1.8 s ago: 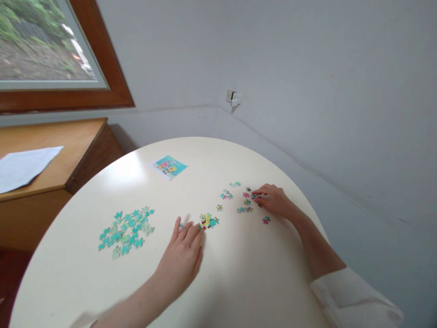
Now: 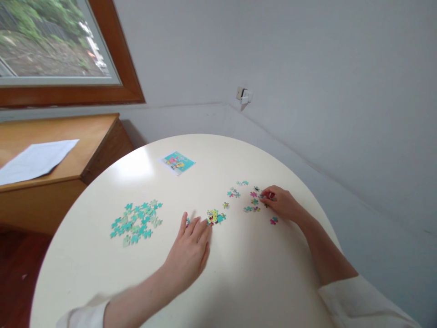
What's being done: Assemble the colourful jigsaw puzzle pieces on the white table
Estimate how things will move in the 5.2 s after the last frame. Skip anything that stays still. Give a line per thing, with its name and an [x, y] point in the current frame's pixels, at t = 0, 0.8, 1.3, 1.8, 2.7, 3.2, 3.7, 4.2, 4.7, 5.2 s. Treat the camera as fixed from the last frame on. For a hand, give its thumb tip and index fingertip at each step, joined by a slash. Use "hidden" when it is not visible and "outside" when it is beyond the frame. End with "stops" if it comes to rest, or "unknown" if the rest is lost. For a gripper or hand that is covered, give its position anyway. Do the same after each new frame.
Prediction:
small teal patterned jigsaw piece: [262, 197] [262, 198] [262, 196] [263, 197] [258, 192] [207, 216] [207, 219] [207, 223] stops
left hand: [207, 241]/[213, 227] [202, 231]/[207, 226] [202, 232]/[207, 227] [200, 230]/[204, 226] [197, 226]/[201, 225] [204, 228]/[207, 221] [206, 229]/[210, 225] [205, 227]/[207, 229] stops
right hand: [262, 198]/[262, 197] [261, 198]/[261, 198] [261, 198]/[260, 194] [261, 198]/[261, 196] [253, 193]/[257, 195] [205, 217]/[210, 217] [209, 218]/[209, 218] [217, 213]/[213, 216] stops

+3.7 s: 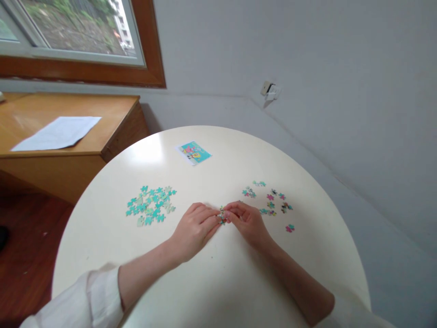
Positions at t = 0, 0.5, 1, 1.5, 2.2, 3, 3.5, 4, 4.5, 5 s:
right hand: [224, 213]/[224, 213] [231, 210]/[227, 212] [232, 211]/[226, 212] [231, 211]/[225, 214] [231, 212]/[225, 215] [231, 212]/[225, 215] [232, 212]/[225, 214] [232, 211]/[226, 214] [238, 206]/[232, 206] [244, 198]/[242, 196]

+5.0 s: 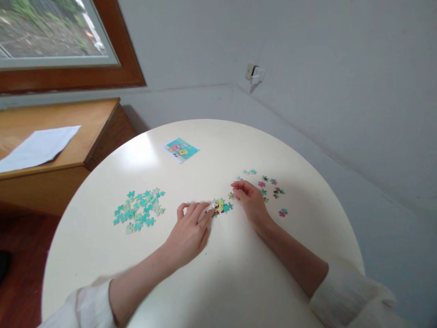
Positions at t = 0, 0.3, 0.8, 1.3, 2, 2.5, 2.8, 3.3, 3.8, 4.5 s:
small yellow jigsaw piece: [231, 196] [231, 196] [231, 196] [230, 197] [223, 199] stops
right hand: [234, 189]/[231, 187] [234, 190]/[231, 189] [233, 190]/[231, 190] [233, 194]/[228, 194] [231, 200]/[220, 198] [231, 202]/[221, 203] [232, 201]/[220, 200] [229, 203]/[218, 207] [229, 202]/[216, 204] [230, 202]/[218, 208]

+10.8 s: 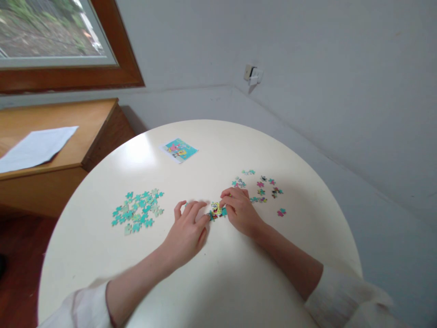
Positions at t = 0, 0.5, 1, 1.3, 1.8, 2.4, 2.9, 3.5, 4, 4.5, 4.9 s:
left hand: [203, 223]/[210, 221] [203, 223]/[210, 222] [203, 223]/[211, 221] [204, 222]/[210, 221] [204, 223]/[211, 222] [202, 222]/[210, 222] [202, 222]/[209, 220] [203, 221]/[210, 222] [195, 215]/[203, 215] [183, 205]/[190, 201] [171, 200]/[178, 198]

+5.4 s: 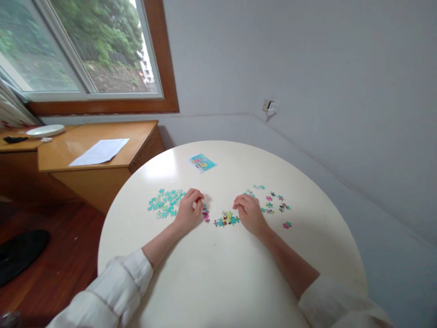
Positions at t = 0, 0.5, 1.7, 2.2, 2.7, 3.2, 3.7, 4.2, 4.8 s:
joined pink and teal jigsaw section: [206, 214] [206, 214] [205, 221] [208, 222] [209, 222] [211, 223] stops
left hand: [198, 200]/[204, 202] [197, 207]/[204, 207] [203, 226]/[209, 221] [209, 225]/[212, 220] [211, 225]/[214, 220] [211, 226]/[215, 220] stops
right hand: [241, 205]/[234, 211] [242, 207]/[235, 211] [224, 227]/[219, 222] [224, 227]/[219, 222] [220, 229]/[216, 221] stops

